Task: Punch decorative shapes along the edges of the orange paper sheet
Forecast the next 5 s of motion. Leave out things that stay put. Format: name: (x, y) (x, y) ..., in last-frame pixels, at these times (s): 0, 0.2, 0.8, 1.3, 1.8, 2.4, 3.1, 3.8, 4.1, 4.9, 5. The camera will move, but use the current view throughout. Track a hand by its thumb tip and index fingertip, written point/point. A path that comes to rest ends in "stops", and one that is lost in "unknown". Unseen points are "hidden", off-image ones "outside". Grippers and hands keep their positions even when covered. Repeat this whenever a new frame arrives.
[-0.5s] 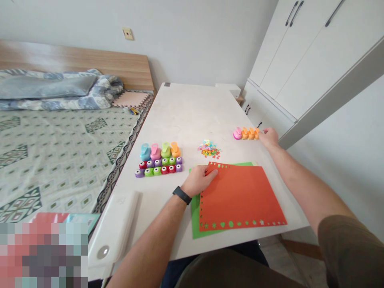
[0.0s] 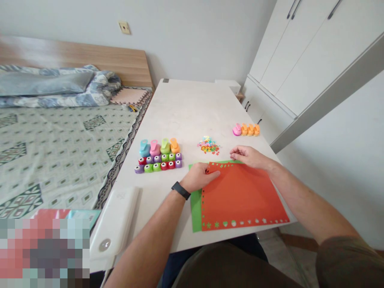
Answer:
orange paper sheet: (242, 196) (243, 198) (241, 198) (240, 198) (239, 198) (238, 198) (236, 200) (232, 202) (230, 202) (237, 191) (237, 191)
blue craft punch: (145, 147) (145, 147) (145, 147) (145, 147) (145, 147) (145, 147) (145, 147) (139, 151) (146, 130) (236, 151) (236, 151)
right hand: (232, 156)/(231, 156) (230, 155)/(230, 158) (221, 147)/(219, 151) (217, 143)/(217, 146) (214, 144)/(218, 148) (212, 140)/(214, 148) (163, 135)/(172, 137) (130, 151)/(137, 146) (139, 132)/(149, 129) (240, 150)/(237, 143) (240, 151)/(237, 145)

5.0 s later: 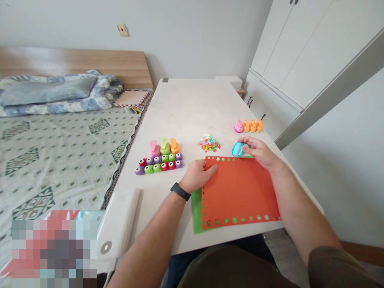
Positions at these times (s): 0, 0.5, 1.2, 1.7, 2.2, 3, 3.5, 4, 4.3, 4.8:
blue craft punch: (238, 149) (241, 153) (241, 159) (241, 159) (241, 160) (239, 161) (241, 147) (243, 151) (240, 156) (231, 153)
right hand: (241, 149)/(238, 142) (243, 150)/(239, 145) (242, 157)/(236, 151) (241, 157)/(237, 152) (240, 158)/(237, 152) (237, 157)/(235, 153) (243, 143)/(242, 139) (245, 141)/(243, 144) (239, 146)/(238, 150) (233, 144)/(232, 148)

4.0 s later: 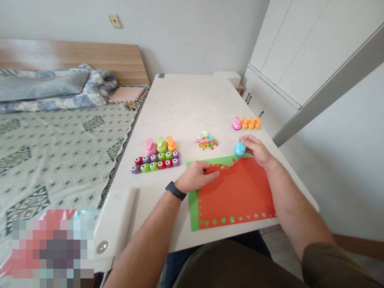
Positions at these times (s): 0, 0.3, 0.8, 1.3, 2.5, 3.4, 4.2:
orange paper sheet: (234, 193) (234, 195) (232, 195) (236, 194) (243, 197) (235, 202) hidden
blue craft punch: (240, 149) (237, 154) (228, 151) (227, 139) (238, 133) stops
light pink craft punch: (151, 146) (151, 146) (151, 146) (151, 146) (151, 146) (151, 146) (141, 136)
right hand: (242, 139)/(241, 142) (236, 144)/(235, 148) (230, 142)/(229, 146) (226, 132)/(230, 131) (239, 132)/(242, 131) (154, 140)/(161, 135) (134, 140)/(143, 136)

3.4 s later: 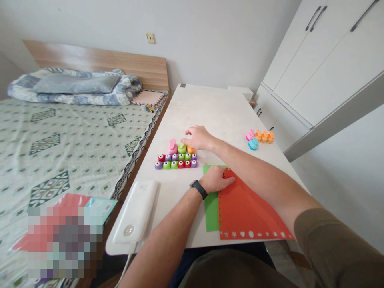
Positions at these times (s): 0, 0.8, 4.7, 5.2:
light pink craft punch: (173, 146) (174, 135) (262, 153) (264, 151)
right hand: (181, 141)/(186, 136) (170, 137)/(176, 136) (266, 149)/(262, 147) (268, 147)/(266, 147)

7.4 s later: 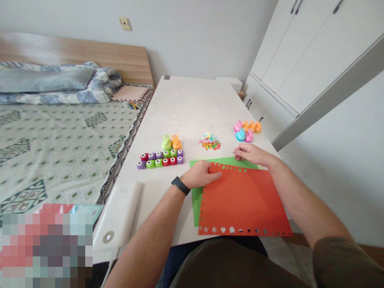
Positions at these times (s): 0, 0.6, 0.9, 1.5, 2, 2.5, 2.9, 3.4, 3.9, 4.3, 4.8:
orange paper sheet: (242, 199) (241, 200) (237, 187) (231, 192) (227, 193) (221, 198) (219, 198) (224, 195) stops
light green craft punch: (166, 142) (166, 142) (166, 142) (166, 142) (166, 142) (166, 144) (161, 139) (217, 136) (231, 151) stops
left hand: (221, 175)/(212, 177) (220, 174)/(217, 177) (215, 165)/(211, 170) (212, 159)/(214, 155) (211, 163)/(212, 165) (210, 165)/(212, 165) (209, 165)/(211, 163) (211, 163)/(209, 167) stops
right hand: (234, 152)/(235, 155) (219, 140)/(218, 144) (230, 149)/(229, 153) (225, 161)/(224, 163) (208, 147)/(208, 148) (163, 139)/(171, 139) (158, 139)/(162, 137) (224, 130)/(223, 127) (235, 151)/(230, 144) (235, 150)/(231, 145) (237, 147)/(233, 146)

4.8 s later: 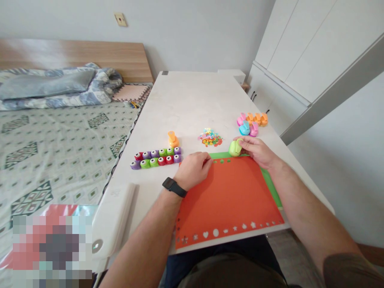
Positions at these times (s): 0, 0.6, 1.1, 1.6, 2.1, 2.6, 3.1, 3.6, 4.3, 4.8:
light green craft punch: (235, 148) (237, 147) (236, 152) (235, 158) stops
right hand: (240, 142)/(235, 141) (240, 142)/(236, 141) (239, 146)/(233, 143) (236, 156)/(230, 150) (235, 156)/(231, 153) stops

